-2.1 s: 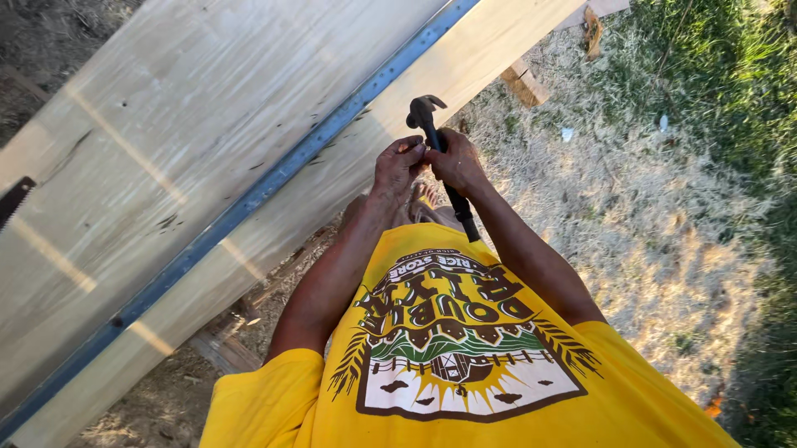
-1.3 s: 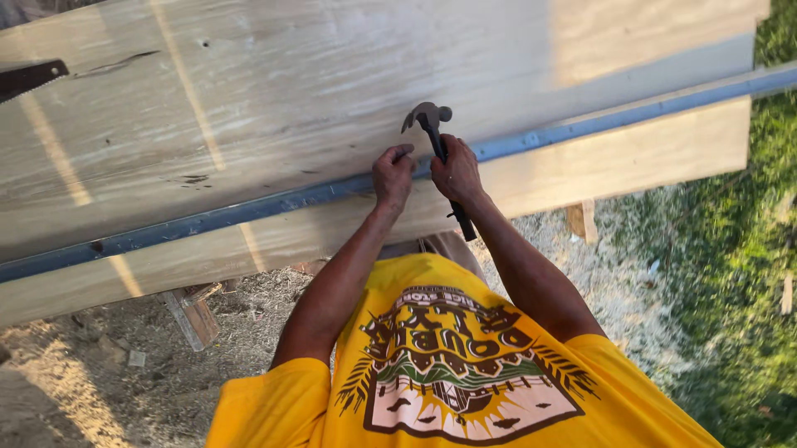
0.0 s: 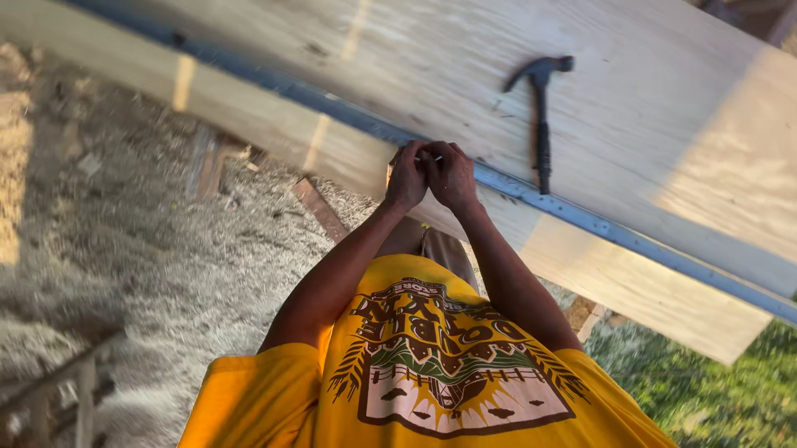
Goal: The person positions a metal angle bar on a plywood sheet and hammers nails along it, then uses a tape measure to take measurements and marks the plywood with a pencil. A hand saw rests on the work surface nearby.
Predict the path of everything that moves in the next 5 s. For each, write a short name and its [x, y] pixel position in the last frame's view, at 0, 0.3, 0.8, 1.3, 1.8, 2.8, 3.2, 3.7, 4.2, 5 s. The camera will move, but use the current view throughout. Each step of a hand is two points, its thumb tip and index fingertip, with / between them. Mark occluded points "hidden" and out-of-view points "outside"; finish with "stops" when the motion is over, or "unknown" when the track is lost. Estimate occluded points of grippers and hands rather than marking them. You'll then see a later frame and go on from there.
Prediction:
teal and black tape measure: hidden hidden hidden hidden outside outside outside outside [24, 46] [49, 20]
left hand: [426, 159]/[428, 148] [354, 167]/[351, 161] [161, 158]/[146, 146] [100, 116]/[61, 82] outside [1, 1]/outside [15, 51]/[32, 68] [26, 41]/[44, 73] [39, 9]/[53, 53] outside/[66, 16]
right hand: [425, 156]/[426, 150] [353, 168]/[350, 162] [145, 151]/[143, 140] [73, 99]/[82, 92] outside outside outside outside outside outside

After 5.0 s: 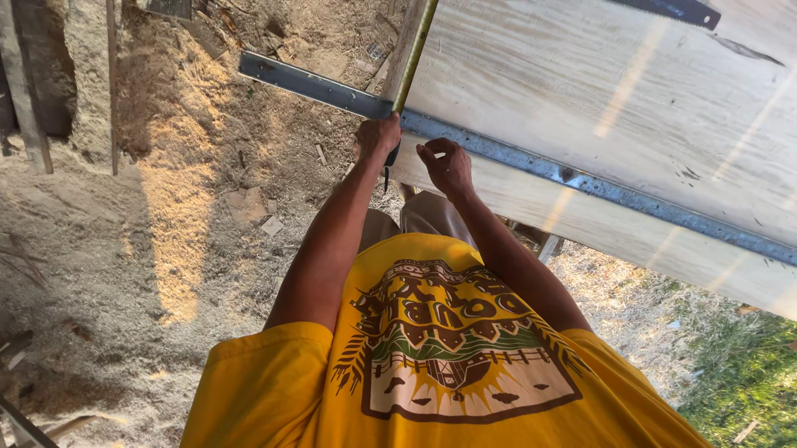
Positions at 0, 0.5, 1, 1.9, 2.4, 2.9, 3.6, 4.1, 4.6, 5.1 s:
teal and black tape measure: [389, 149] [377, 195] [378, 205] [379, 204] [379, 203] [380, 203] [392, 201] [442, 242] [543, 323] [632, 365]
left hand: [396, 109]/[382, 135] [390, 157]/[383, 180] [387, 165]/[376, 186] [391, 167]/[380, 184] [389, 163]/[370, 190] [393, 163]/[373, 187] [404, 166]/[396, 190] [470, 222]/[447, 233] [573, 317]/[549, 310] [657, 355]/[637, 360]
right hand: [416, 144]/[424, 145] [397, 157]/[398, 152] [396, 168]/[392, 163] [393, 176]/[390, 171] [385, 176]/[383, 170] [388, 181]/[387, 178] [411, 173]/[412, 167] [470, 235]/[469, 231] [574, 323]/[569, 318] [661, 366]/[654, 361]

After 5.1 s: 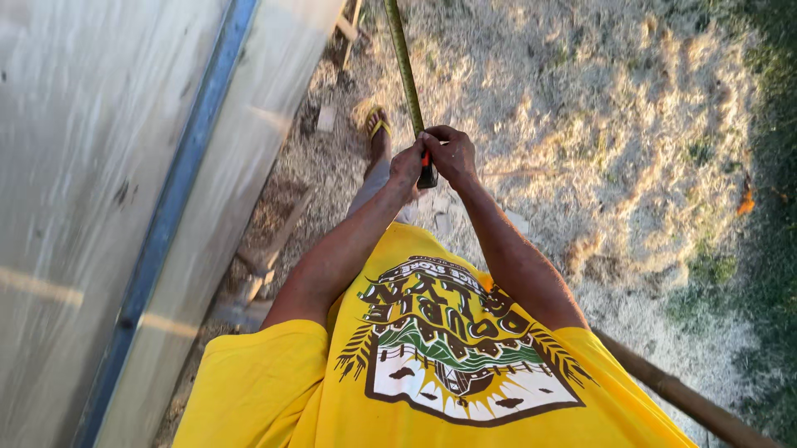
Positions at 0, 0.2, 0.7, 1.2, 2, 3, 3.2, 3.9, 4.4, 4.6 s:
teal and black tape measure: [426, 169] [437, 95] outside outside outside outside outside outside outside [430, 15]
left hand: [422, 129]/[434, 149] [434, 51]/[442, 77] outside outside outside outside outside outside outside [393, 13]/[415, 15]
right hand: [427, 136]/[429, 134] [438, 62]/[440, 61] outside outside outside outside outside outside outside outside

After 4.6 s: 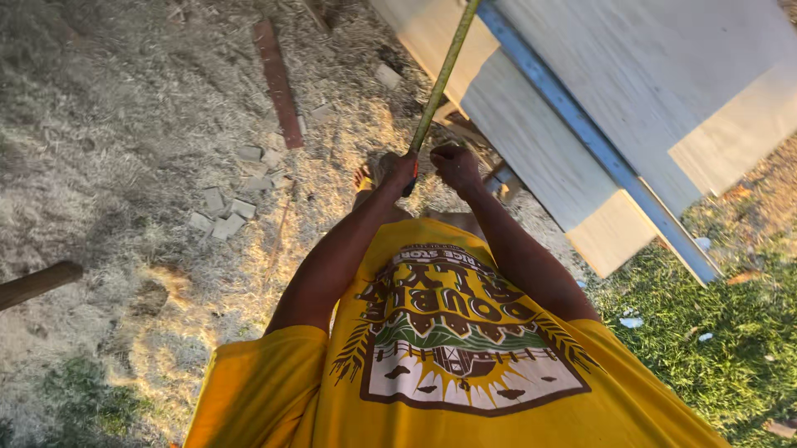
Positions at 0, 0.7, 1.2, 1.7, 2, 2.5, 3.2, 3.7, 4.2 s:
teal and black tape measure: [408, 178] [352, 102] [355, 54] [337, 54] [337, 64] [327, 55] [325, 40] outside outside
left hand: [419, 144]/[415, 167] [362, 71]/[351, 90] [367, 21]/[359, 32] [353, 20]/[341, 44] [352, 34]/[337, 53] [345, 21]/[330, 45] [345, 9]/[327, 29] outside outside
right hand: [431, 154]/[430, 152] [365, 55]/[366, 53] outside [354, 7]/[356, 14] [346, 20]/[350, 26] [345, 22]/[348, 29] outside outside outside

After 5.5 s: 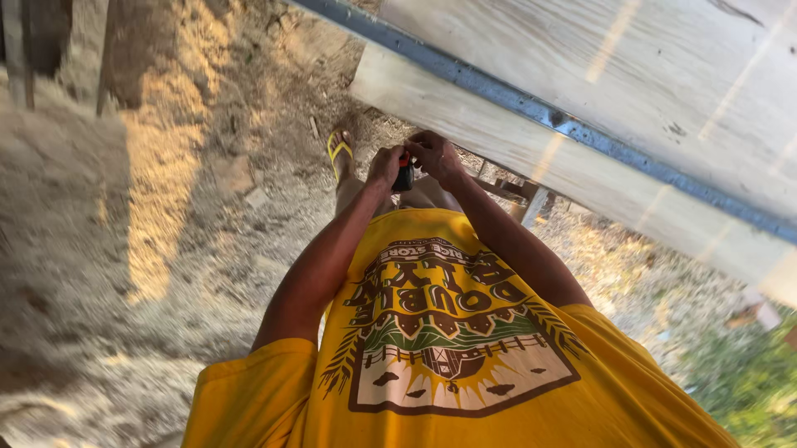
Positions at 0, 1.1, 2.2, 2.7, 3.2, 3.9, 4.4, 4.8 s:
teal and black tape measure: [402, 172] [435, 59] outside stops
yellow pencil: hidden hidden outside outside outside stops
left hand: [402, 145]/[411, 157] [445, 86]/[431, 47] outside outside [494, 15]/[506, 6] [514, 151]/[532, 132] [576, 205]/[590, 193] [661, 211]/[679, 198]
right hand: [407, 142]/[408, 143] [417, 85]/[450, 65] [478, 36]/[492, 41] [464, 43]/[478, 50] [470, 53]/[484, 63] [532, 171]/[541, 171] [608, 227]/[613, 225] [726, 207]/[748, 207]

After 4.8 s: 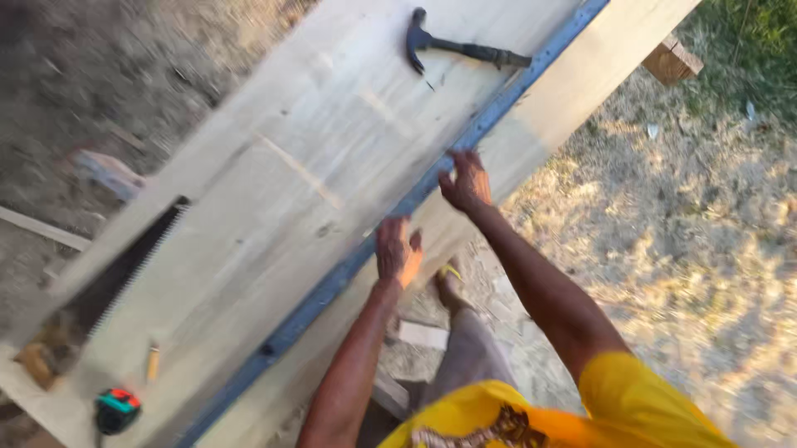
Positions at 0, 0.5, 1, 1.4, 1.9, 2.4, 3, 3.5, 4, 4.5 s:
black claw hammer: [456, 47] [452, 63] [368, 131] [194, 443] outside outside outside outside outside outside
left hand: [418, 225]/[408, 209] [452, 187]/[441, 168] [383, 221]/[367, 214] [246, 375]/[236, 373] outside [198, 436]/[171, 439] [206, 430]/[183, 429] [194, 443]/outside [199, 440]/[177, 436] [213, 399]/[210, 394]
right hand: [436, 160]/[444, 137] [483, 92]/[487, 64] [402, 157]/[391, 142] [229, 406]/[223, 396] outside outside outside outside outside outside

